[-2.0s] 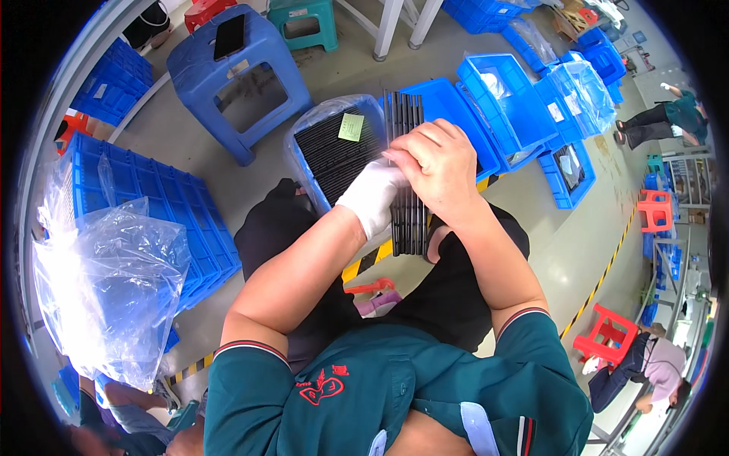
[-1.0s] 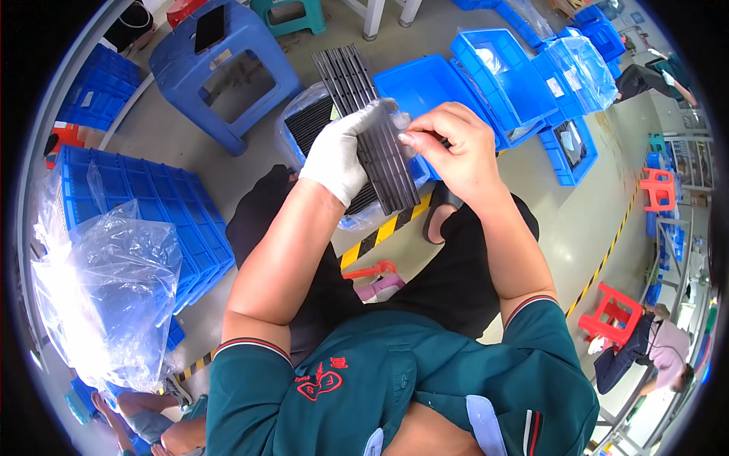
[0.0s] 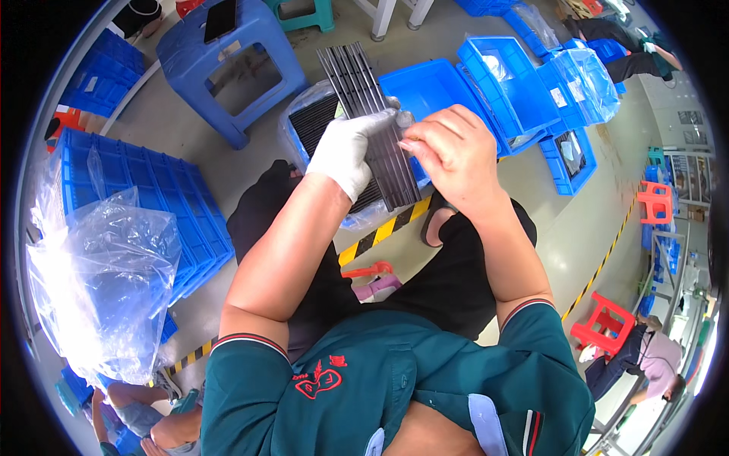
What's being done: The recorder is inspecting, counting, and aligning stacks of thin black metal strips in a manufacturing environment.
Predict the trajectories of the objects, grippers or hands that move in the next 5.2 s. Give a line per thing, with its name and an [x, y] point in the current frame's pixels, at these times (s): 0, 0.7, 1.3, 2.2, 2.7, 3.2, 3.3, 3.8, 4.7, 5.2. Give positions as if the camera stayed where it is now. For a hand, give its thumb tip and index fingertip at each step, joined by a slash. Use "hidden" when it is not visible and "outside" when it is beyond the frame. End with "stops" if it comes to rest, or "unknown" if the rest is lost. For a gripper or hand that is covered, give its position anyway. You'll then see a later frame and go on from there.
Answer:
stack of thin black metal strips: [371, 124] [372, 130] [374, 132] [374, 129] [360, 117] [356, 110] [356, 109] [356, 113] [367, 119] [363, 119]
small yellow-handled pick tool: [408, 137] hidden hidden hidden hidden hidden hidden [435, 129] [413, 124] [390, 133]
left hand: [386, 111]/[394, 102] [381, 113]/[391, 108] [390, 116]/[393, 110] [393, 115]/[393, 108] [377, 100]/[383, 94] [370, 93]/[376, 85] [370, 93]/[375, 84] [370, 94]/[376, 87] [386, 107]/[387, 97] [388, 107]/[383, 96]
right hand: [407, 144]/[416, 137] [402, 145]/[412, 140] [402, 148]/[411, 142] [403, 145]/[411, 138] [434, 116]/[425, 114] [401, 158]/[413, 162] [399, 160]/[413, 163] [419, 138]/[416, 127] [405, 134]/[403, 120] [395, 141]/[399, 134]

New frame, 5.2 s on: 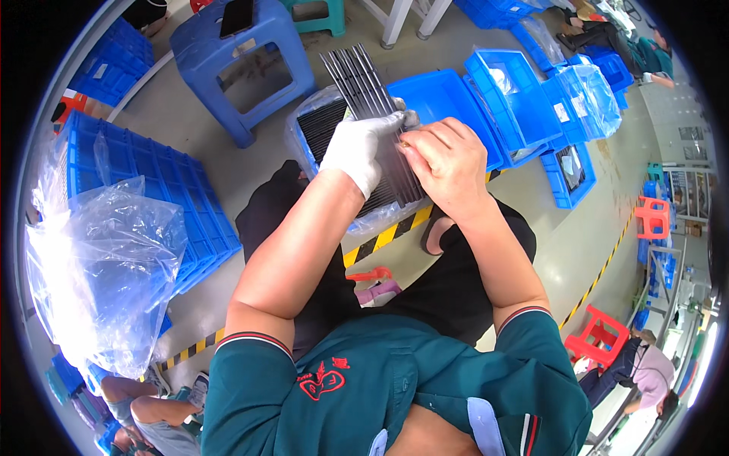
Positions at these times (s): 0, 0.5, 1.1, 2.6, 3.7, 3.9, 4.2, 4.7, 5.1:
small yellow-handled pick tool: [402, 139] [406, 138] hidden [425, 128] [414, 133] [410, 139] [403, 139] [411, 132] [409, 135]
right hand: [406, 147]/[410, 141] [409, 142]/[418, 142] [410, 142]/[419, 144] [414, 136]/[421, 129] [407, 141]/[414, 134] stops

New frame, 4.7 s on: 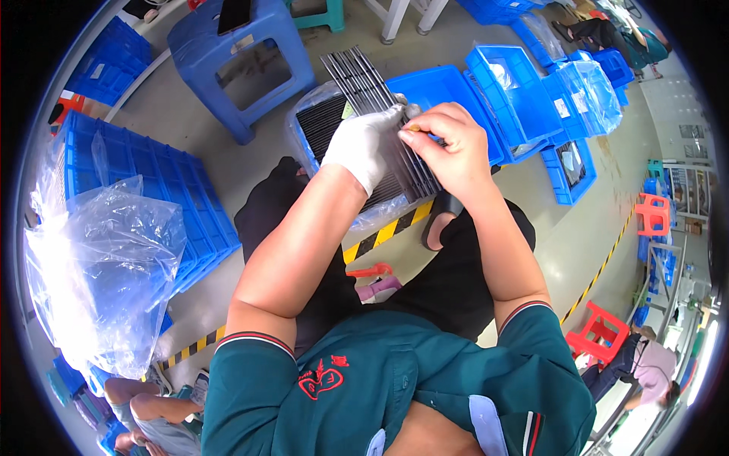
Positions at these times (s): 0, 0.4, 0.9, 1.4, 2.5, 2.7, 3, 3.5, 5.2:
stack of thin black metal strips: [383, 121] [379, 122] [379, 121] [382, 120] [380, 121] [378, 121] [378, 122] [380, 123] [425, 130]
left hand: [394, 106]/[402, 103] [395, 106]/[400, 102] [392, 106]/[400, 103] [394, 102]/[404, 100] [393, 105]/[400, 102] [392, 104]/[399, 101] [391, 104]/[398, 101] [390, 106]/[401, 106] [432, 154]/[428, 152]
right hand: [407, 135]/[409, 129] [406, 138]/[413, 131] [402, 146]/[401, 137] [402, 139]/[402, 131] [393, 143]/[400, 135] [392, 143]/[401, 135] [390, 142]/[399, 135] [396, 151]/[393, 141] [540, 255]/[541, 239]

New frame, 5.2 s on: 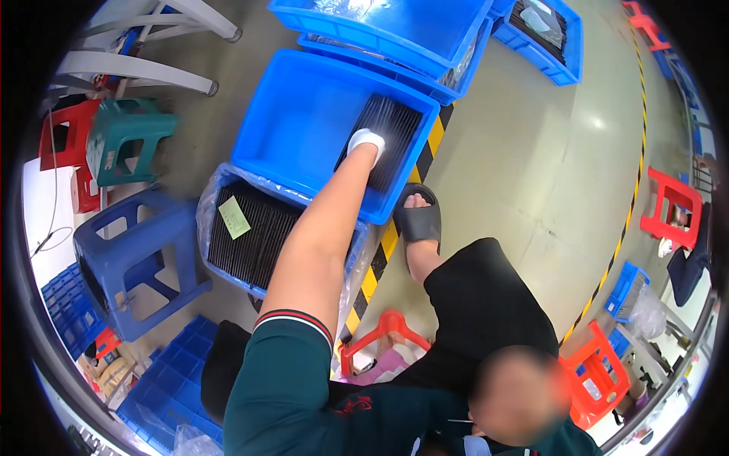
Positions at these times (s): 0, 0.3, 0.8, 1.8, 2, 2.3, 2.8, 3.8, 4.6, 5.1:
stack of thin black metal strips: [364, 137] [392, 138] [379, 132] [379, 132] [379, 132] [379, 132] [379, 132] [379, 132] hidden hidden
stack of thin black metal strips: hidden hidden hidden hidden hidden hidden [284, 232] [296, 259] [331, 425] [211, 368]
small yellow-handled pick tool: hidden hidden hidden [442, 421] [429, 419] [413, 414] [408, 414] [395, 393] [266, 406] hidden
left hand: [396, 151]/[393, 149] [411, 139]/[407, 134] [405, 135]/[405, 134] [302, 253]/[285, 241] [294, 241]/[280, 229] [281, 227]/[276, 222] [281, 225]/[278, 223] [302, 256]/[312, 247] [332, 424]/[353, 404] [178, 368]/[177, 369]
right hand: [477, 418]/[476, 402] [487, 410]/[491, 390] [487, 408]/[492, 388] [428, 423]/[429, 412] [416, 420]/[418, 410] [401, 418]/[404, 404] [396, 417]/[399, 405] [391, 395]/[390, 390] [269, 410]/[273, 405] [265, 350]/[262, 334]

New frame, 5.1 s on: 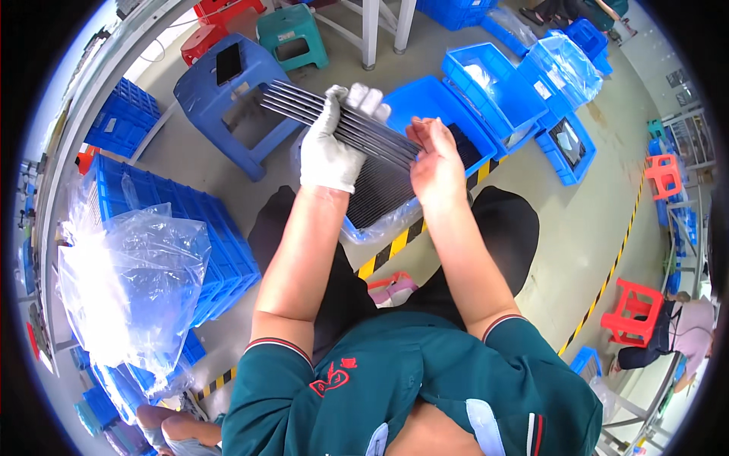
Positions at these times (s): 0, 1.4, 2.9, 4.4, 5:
stack of thin black metal strips: [343, 125] [399, 170] [401, 177] [406, 180] [408, 180]
left hand: [328, 98]/[341, 91] [416, 170]/[434, 164] [418, 175]/[433, 164] [420, 175]/[440, 168] [422, 177]/[441, 169]
right hand: [436, 118]/[425, 120] [388, 124]/[384, 119] [396, 119]/[393, 117] [391, 124]/[387, 114] [386, 124]/[384, 113]

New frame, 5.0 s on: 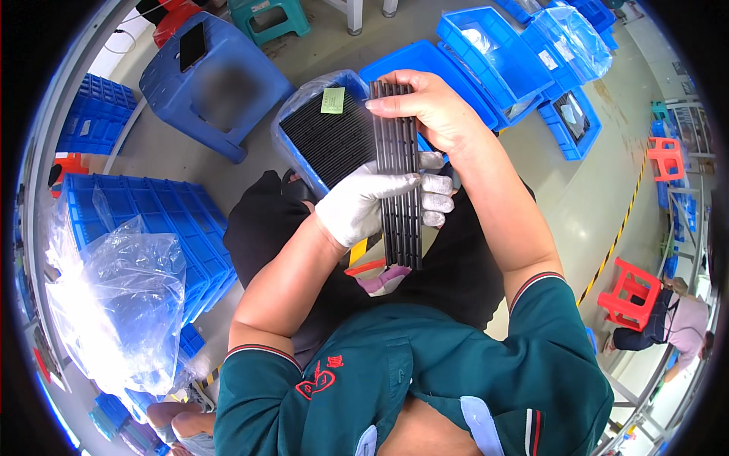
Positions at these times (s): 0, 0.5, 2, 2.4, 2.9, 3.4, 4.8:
stack of thin black metal strips: [399, 174] [394, 170] [356, 143] [357, 145] [359, 145] [359, 144] [366, 146]
small yellow-handled pick tool: hidden [392, 71] [366, 119] [374, 117] [376, 113] [379, 110] hidden
left hand: [415, 176]/[438, 160] [409, 167]/[431, 152] [373, 141]/[379, 126] [378, 140]/[385, 125] stops
right hand: [371, 106]/[369, 91] [400, 71]/[390, 66] [363, 126]/[367, 117] [373, 119]/[376, 109] [368, 130]/[367, 121] [375, 117]/[375, 107] [367, 131]/[364, 121]

